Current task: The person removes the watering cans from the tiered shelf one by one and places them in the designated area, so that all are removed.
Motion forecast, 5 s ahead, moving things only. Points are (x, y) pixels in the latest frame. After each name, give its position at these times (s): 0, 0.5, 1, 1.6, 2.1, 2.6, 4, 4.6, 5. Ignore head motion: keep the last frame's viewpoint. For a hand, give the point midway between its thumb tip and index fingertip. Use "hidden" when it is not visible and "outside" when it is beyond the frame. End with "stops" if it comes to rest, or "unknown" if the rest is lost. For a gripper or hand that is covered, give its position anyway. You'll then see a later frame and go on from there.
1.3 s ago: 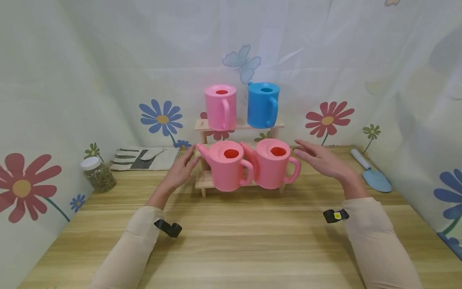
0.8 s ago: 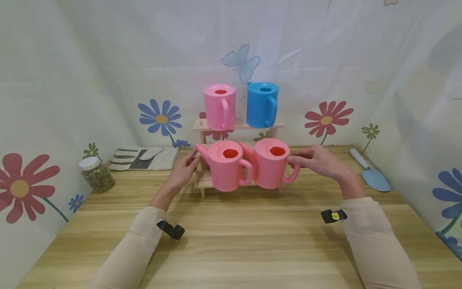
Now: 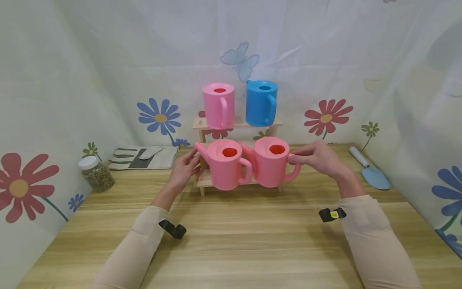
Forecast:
coral pink watering can: (271, 162) (303, 151) (322, 147) (299, 147) (293, 146) (290, 146) stops
right hand: (282, 157) (319, 142) (332, 139) (303, 144) (296, 144) (292, 144) (245, 154) (236, 160) (237, 159)

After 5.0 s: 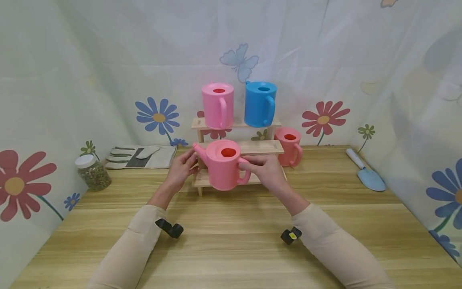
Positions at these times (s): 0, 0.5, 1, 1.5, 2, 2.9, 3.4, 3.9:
coral pink watering can: (223, 165) (229, 162) (247, 154) (285, 139) (335, 126) (317, 144) (313, 149) (313, 149)
right hand: (235, 159) (241, 155) (262, 146) (303, 131) (349, 122) (321, 140) (316, 146) (315, 147)

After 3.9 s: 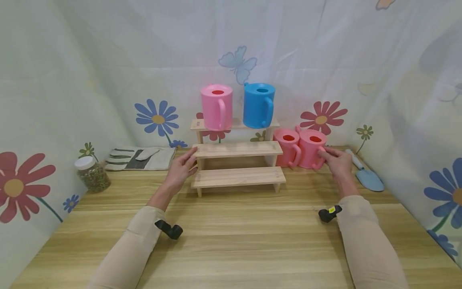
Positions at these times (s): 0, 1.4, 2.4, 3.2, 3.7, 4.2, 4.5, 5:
blue watering can: (258, 106) (258, 106) (258, 106) (266, 106) (293, 122) (301, 146) (307, 157) (303, 171)
right hand: (314, 148) (290, 125) (262, 98) (273, 102) (303, 123) (314, 146) (318, 158) (311, 170)

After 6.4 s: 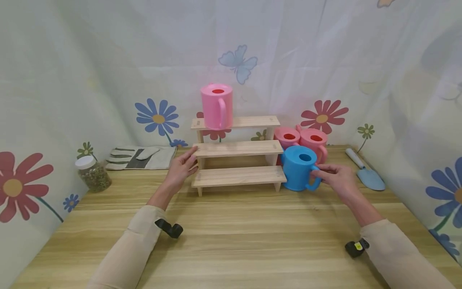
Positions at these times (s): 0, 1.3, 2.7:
right hand: (307, 167) (308, 139) (216, 104)

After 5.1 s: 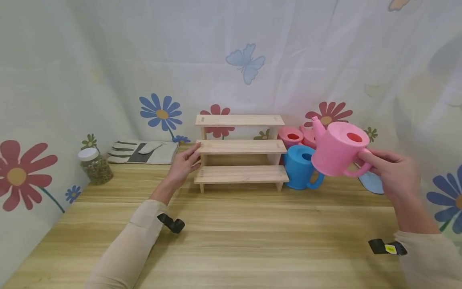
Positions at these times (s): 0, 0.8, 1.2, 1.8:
light pink watering can: (339, 149) (342, 184) (337, 180) (333, 176)
right hand: (353, 150) (352, 184) (346, 179) (342, 177)

